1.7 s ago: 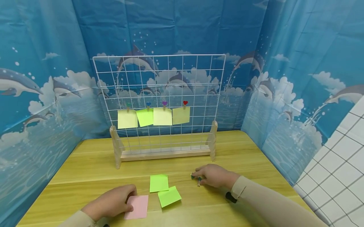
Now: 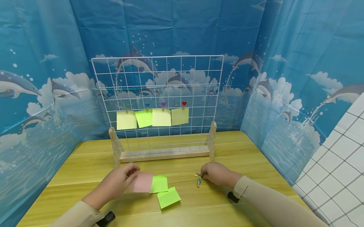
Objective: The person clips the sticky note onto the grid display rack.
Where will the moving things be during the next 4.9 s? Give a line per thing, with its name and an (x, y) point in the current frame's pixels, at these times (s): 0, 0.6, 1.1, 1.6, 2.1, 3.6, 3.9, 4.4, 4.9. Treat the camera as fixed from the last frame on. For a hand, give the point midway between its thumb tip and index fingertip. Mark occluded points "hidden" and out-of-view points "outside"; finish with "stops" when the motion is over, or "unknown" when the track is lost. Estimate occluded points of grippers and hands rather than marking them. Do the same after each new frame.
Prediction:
pink sticky note: (141, 182) (158, 167) (166, 158) (173, 149) (182, 140) (198, 121) (198, 119) (199, 116) (199, 116)
wooden clip with dark green heart: hidden hidden (207, 174) (210, 173) (211, 169) (211, 163) (212, 162) (212, 153) (211, 141)
left hand: (145, 172) (161, 159) (168, 151) (176, 142) (184, 134) (197, 111) (197, 109) stops
right hand: (208, 178) (207, 177) (208, 176) (212, 176) (214, 170) (218, 163) (218, 162) (218, 154) (216, 141)

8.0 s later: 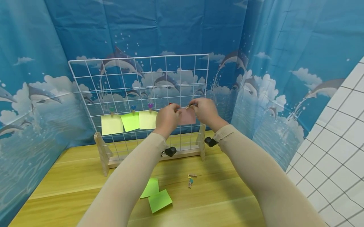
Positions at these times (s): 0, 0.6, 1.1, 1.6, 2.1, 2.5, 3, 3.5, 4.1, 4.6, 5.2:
left hand: (187, 109) (187, 109) (187, 109) (187, 109) (186, 109) (187, 109) (187, 110) (186, 110) (183, 116) (172, 130) (157, 140)

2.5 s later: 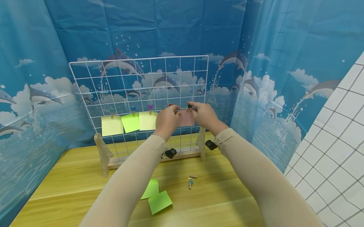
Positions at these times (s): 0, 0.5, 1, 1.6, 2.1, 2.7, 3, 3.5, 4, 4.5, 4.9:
left hand: (187, 110) (186, 111) (186, 110) (182, 117) (172, 131) (157, 141) (152, 145) (144, 150) (141, 156) (141, 163) (143, 169)
right hand: (193, 105) (193, 105) (193, 105) (191, 106) (191, 105) (193, 109) (193, 115) (192, 130) (191, 143) (191, 153) (191, 158)

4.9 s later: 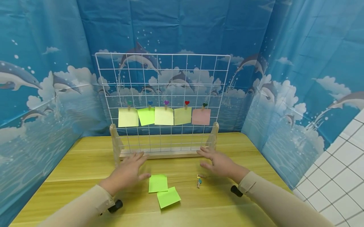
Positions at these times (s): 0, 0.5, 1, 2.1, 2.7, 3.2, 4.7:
left hand: (156, 164) (157, 170) (159, 177) (157, 182) (157, 182) (158, 181) (156, 174)
right hand: (204, 158) (203, 164) (204, 170) (205, 178) stops

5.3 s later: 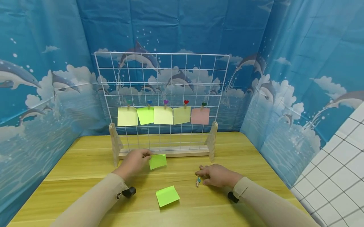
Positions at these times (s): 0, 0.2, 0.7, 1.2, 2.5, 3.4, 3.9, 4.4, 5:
bright green sticky note: (158, 161) (156, 158) (157, 146) (157, 142) stops
wooden clip with yellow heart: (199, 176) (199, 176) (199, 176) (199, 176) (199, 176) (200, 176) (200, 173) (192, 157) (185, 147)
left hand: (158, 156) (158, 151) (158, 140) (159, 136) stops
right hand: (204, 179) (204, 179) (205, 179) (205, 179) (204, 178) (204, 177) (204, 175) (196, 159) (189, 150)

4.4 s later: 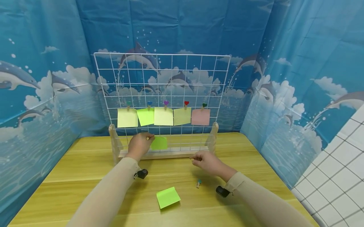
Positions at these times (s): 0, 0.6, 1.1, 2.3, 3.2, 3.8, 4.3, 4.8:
wooden clip with yellow heart: (193, 158) (186, 148) (182, 145) (165, 135) (163, 135) stops
right hand: (196, 159) (190, 151) (186, 146) (170, 136) stops

